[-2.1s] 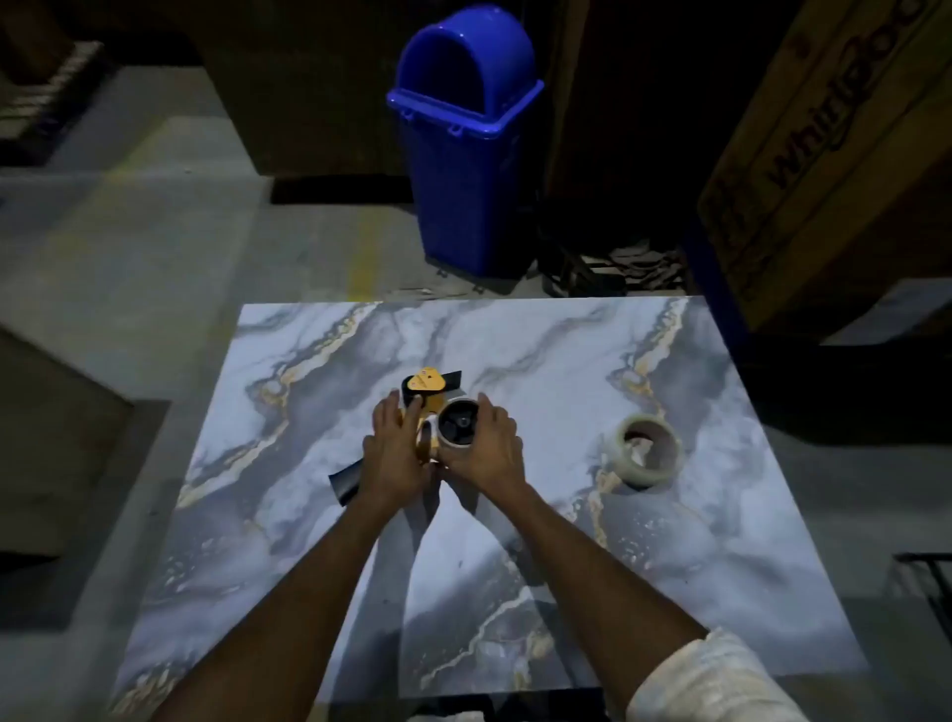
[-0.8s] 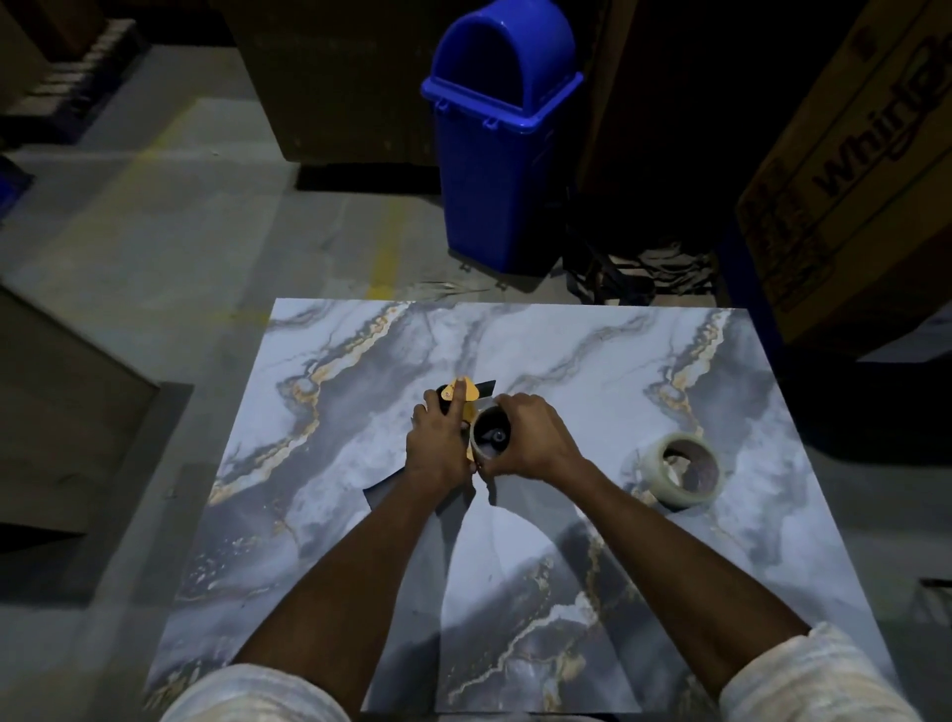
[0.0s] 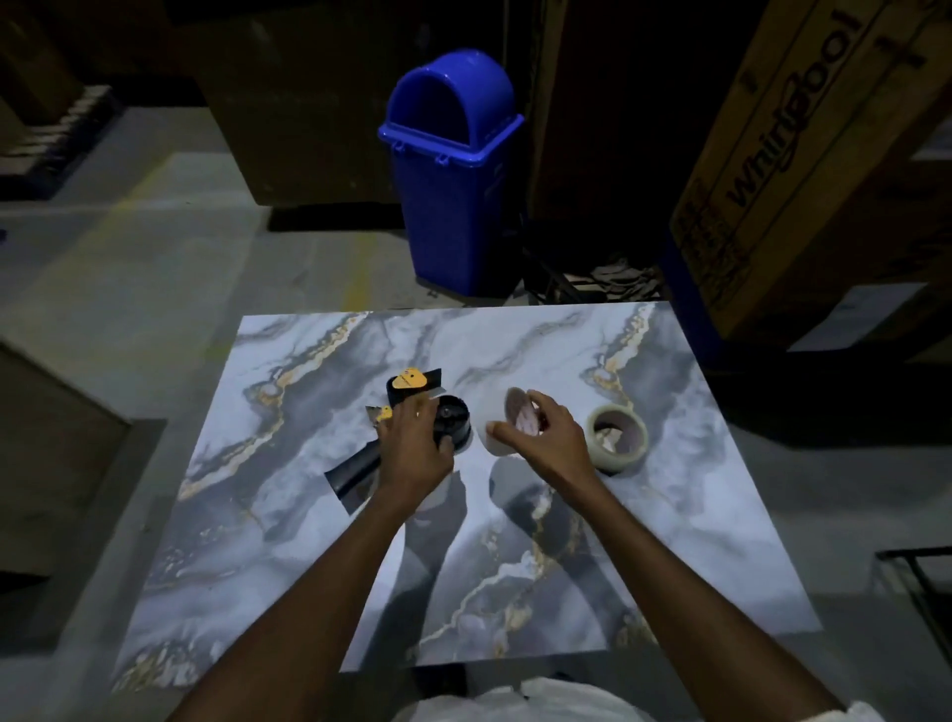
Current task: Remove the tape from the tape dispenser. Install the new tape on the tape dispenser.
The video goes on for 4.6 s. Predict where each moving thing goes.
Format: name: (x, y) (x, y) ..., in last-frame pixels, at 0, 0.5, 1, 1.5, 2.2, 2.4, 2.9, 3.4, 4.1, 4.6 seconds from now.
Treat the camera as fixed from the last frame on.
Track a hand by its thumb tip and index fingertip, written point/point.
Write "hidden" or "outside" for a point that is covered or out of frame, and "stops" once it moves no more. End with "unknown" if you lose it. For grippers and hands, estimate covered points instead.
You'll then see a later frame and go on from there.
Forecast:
yellow and black tape dispenser: (393, 414) (393, 414) (393, 414) (393, 414) (393, 414) (393, 414) (393, 414) (401, 429) stops
nearly empty tape roll: (515, 418) (684, 508) (680, 520) (692, 527) stops
full clear tape roll: (614, 436) (614, 436) (614, 436) (611, 430) (512, 413) (502, 406) (481, 407) (449, 403) (442, 413) (442, 424)
left hand: (445, 442)/(435, 409) (561, 520)/(528, 482) (577, 542)/(538, 492) (561, 515)/(520, 468) (475, 418)/(498, 419) (486, 431)/(496, 423) (461, 428)/(472, 425) (410, 451)/(374, 420) (407, 444)/(386, 434) (406, 443)/(385, 432)
right hand: (493, 425)/(524, 392) (663, 531)/(712, 492) (649, 528)/(686, 485) (617, 468)/(612, 448) (520, 427)/(518, 420) (507, 425)/(510, 415) (455, 434)/(497, 379) (456, 440)/(439, 367) (459, 441)/(423, 379) (463, 448)/(423, 395)

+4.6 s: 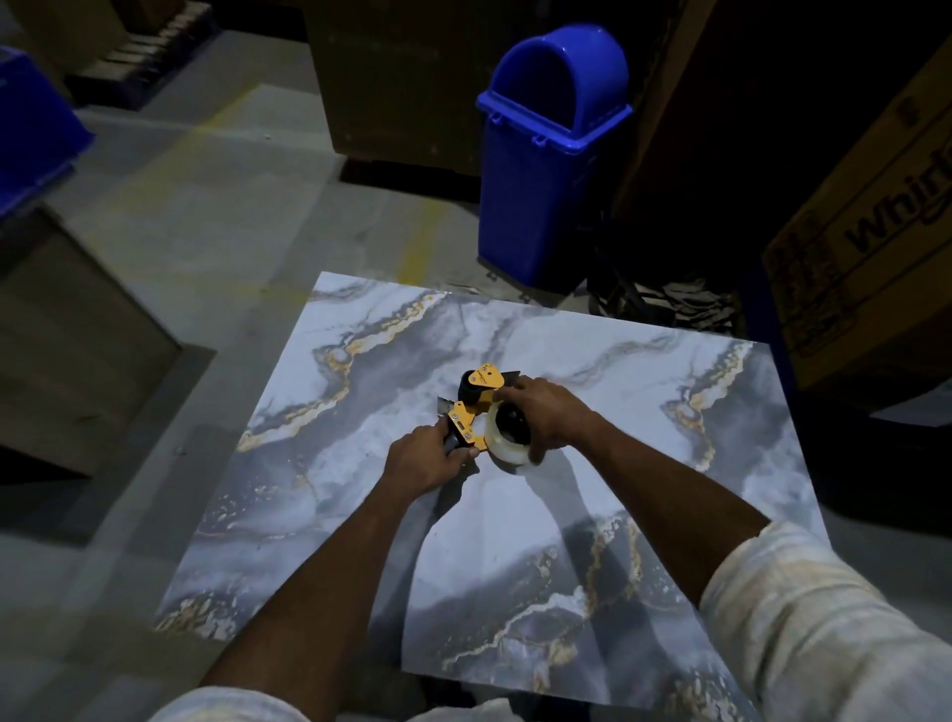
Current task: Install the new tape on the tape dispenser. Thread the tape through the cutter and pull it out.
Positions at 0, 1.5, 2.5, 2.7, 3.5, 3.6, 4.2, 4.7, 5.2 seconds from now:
yellow and black tape dispenser: (466, 427) (609, 469) (657, 480) (630, 467) (628, 385) (632, 382) (645, 378) (642, 379) (572, 397)
full clear tape roll: (510, 429) (717, 469) (746, 489) (730, 502) (719, 496) (720, 503) (714, 534) (725, 546) (718, 499)
left hand: (474, 444)/(452, 426) (630, 532)/(625, 514) (685, 550)/(651, 533) (651, 534)/(626, 526) (639, 304)/(647, 352) (664, 311)/(658, 342) (713, 310)/(712, 332) (729, 314)/(723, 331) (665, 330)/(644, 350)
right hand: (536, 464)/(501, 398) (664, 488)/(743, 433) (719, 485)/(728, 451) (692, 531)/(716, 434) (704, 515)/(709, 452) (707, 522)/(716, 459) (679, 595)/(733, 438) (715, 587)/(734, 429) (740, 484)/(681, 424)

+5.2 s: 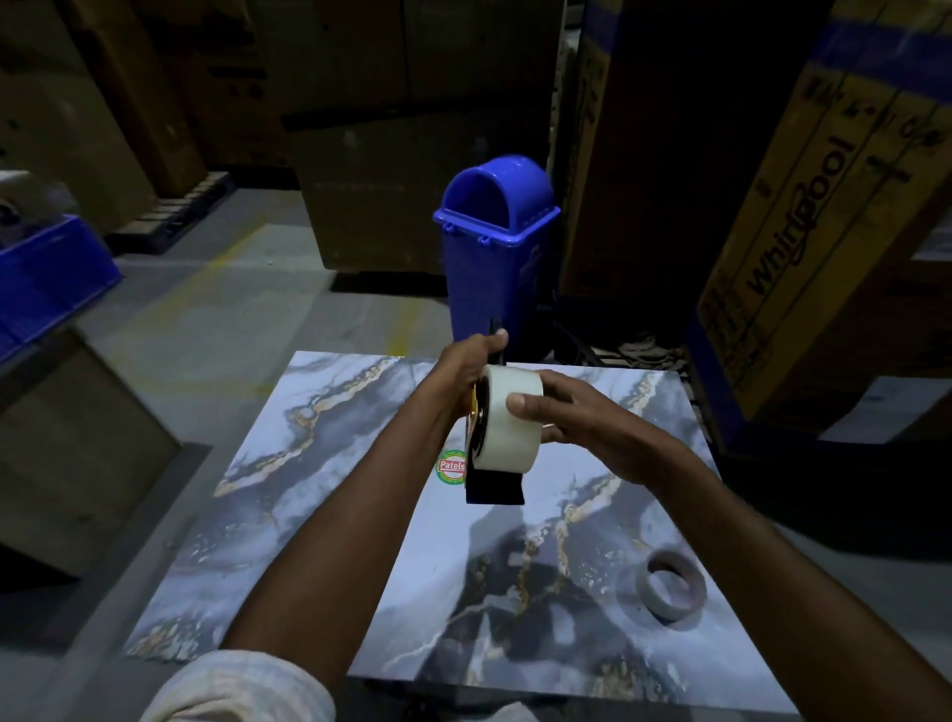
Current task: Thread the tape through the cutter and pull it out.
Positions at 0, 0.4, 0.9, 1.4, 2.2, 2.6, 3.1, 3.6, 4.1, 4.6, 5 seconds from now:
yellow and black tape dispenser: (474, 408) (473, 412) (469, 400) (473, 398) (475, 394) (477, 392) (472, 389) (476, 386) (486, 367) (494, 386) (492, 391)
full clear tape roll: (507, 418) (507, 414) (506, 406) (508, 404) (505, 419) (511, 418) (504, 414) (506, 417) (500, 424) (502, 461) (503, 461)
left hand: (510, 337)/(508, 357) (505, 367)/(504, 401) (502, 342)/(503, 364) (501, 332)/(509, 353) (510, 310)/(515, 326) (512, 306)/(519, 325) (498, 310)/(500, 331) (503, 313)/(509, 333) (487, 316)/(494, 337) (490, 334)/(502, 349) (485, 336)/(497, 343)
right hand: (512, 402)/(499, 384) (509, 371)/(496, 399) (502, 418)/(510, 362) (487, 409)/(515, 359) (506, 415)/(507, 367) (513, 423)/(513, 370) (511, 411)/(520, 403) (511, 394)/(510, 373) (511, 396)/(514, 402) (505, 434)/(514, 434) (512, 406)/(518, 426)

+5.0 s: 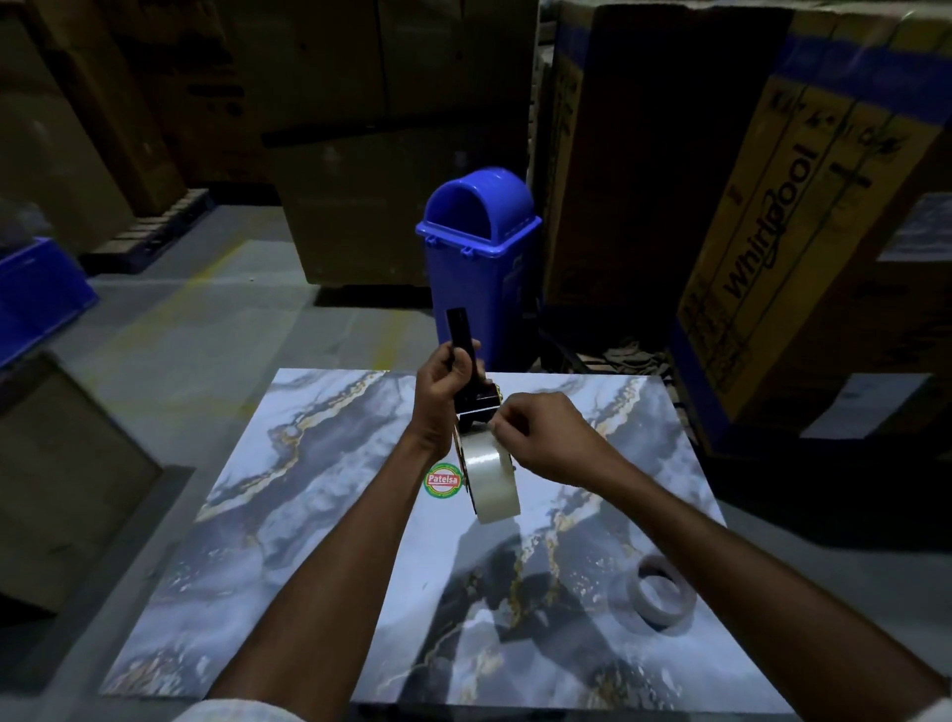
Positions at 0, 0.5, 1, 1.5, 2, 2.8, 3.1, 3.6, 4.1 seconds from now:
yellow and black tape dispenser: (476, 403) (508, 395) (509, 422) (505, 453) (501, 462) stops
full clear tape roll: (489, 473) (510, 451) (521, 471) (528, 482) (573, 468) (522, 462) (525, 468) (536, 465) (532, 461)
left hand: (466, 349)/(480, 356) (498, 374)/(496, 379) (502, 413)/(506, 420) (489, 480)/(490, 469) (477, 508)/(475, 483) (484, 506)/(493, 464) (485, 507)/(490, 466) (496, 506)/(481, 483) (497, 499)/(481, 473)
right hand: (496, 418)/(502, 438) (525, 432)/(525, 438) (532, 453)/(529, 442) (538, 470)/(532, 465) (540, 482)/(528, 467) (533, 468)/(532, 478) (535, 469)/(536, 472) (532, 475)/(530, 464) (525, 461)/(526, 447)

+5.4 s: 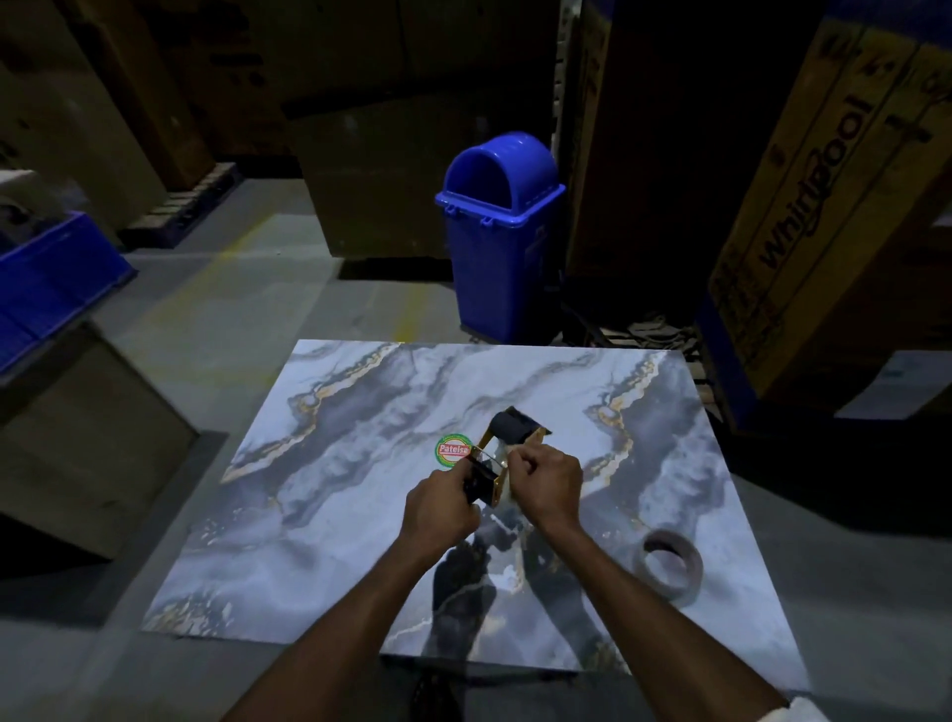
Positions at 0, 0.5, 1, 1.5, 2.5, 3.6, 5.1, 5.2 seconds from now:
yellow and black tape dispenser: (489, 466) (482, 465) (473, 446) (480, 446) (479, 451) (502, 471) (493, 445) (498, 444)
full clear tape roll: hidden hidden hidden (491, 439) (490, 446) (524, 454) (531, 419) (535, 419)
left hand: (472, 508)/(473, 478) (463, 509)/(468, 469) (456, 498)/(453, 451) (464, 493)/(451, 449) (464, 501)/(454, 475) (499, 449)/(507, 498) (488, 411)/(506, 485) (491, 406)/(515, 473)
right hand: (518, 452)/(515, 473) (498, 442)/(493, 455) (491, 432)/(485, 441) (532, 375)/(533, 391) (533, 375)/(533, 389) (537, 384)/(533, 380) (534, 440)/(533, 487) (506, 462)/(493, 509)

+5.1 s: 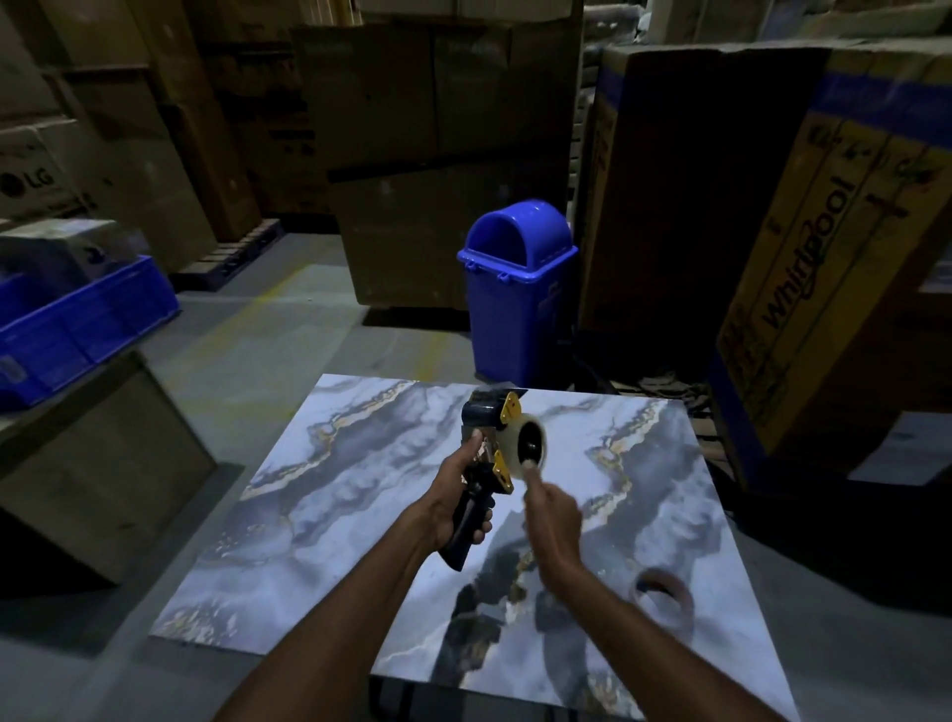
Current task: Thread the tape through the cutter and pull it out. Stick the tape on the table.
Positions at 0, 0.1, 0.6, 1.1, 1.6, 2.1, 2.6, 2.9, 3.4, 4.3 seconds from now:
yellow and black tape dispenser: (489, 466) (494, 465) (506, 510) (483, 549) (434, 628) outside outside outside (500, 715) outside
full clear tape roll: (525, 444) (529, 444) (553, 480) (526, 488) (451, 544) (441, 668) (491, 682) (530, 632) (527, 632) outside
left hand: (487, 434)/(500, 505) (489, 430)/(508, 493) (497, 470)/(526, 520) (399, 487)/(424, 543) (383, 532)/(387, 558) (391, 609)/(388, 614) (439, 663)/(444, 687) (469, 687)/outside (455, 661)/(459, 668) (462, 662)/(457, 656)
right hand: (527, 463)/(525, 509) (500, 481)/(488, 529) (481, 531)/(473, 541) (459, 594)/(462, 590) (457, 671)/(469, 670) outside outside outside/(547, 720) outside/(518, 718) outside

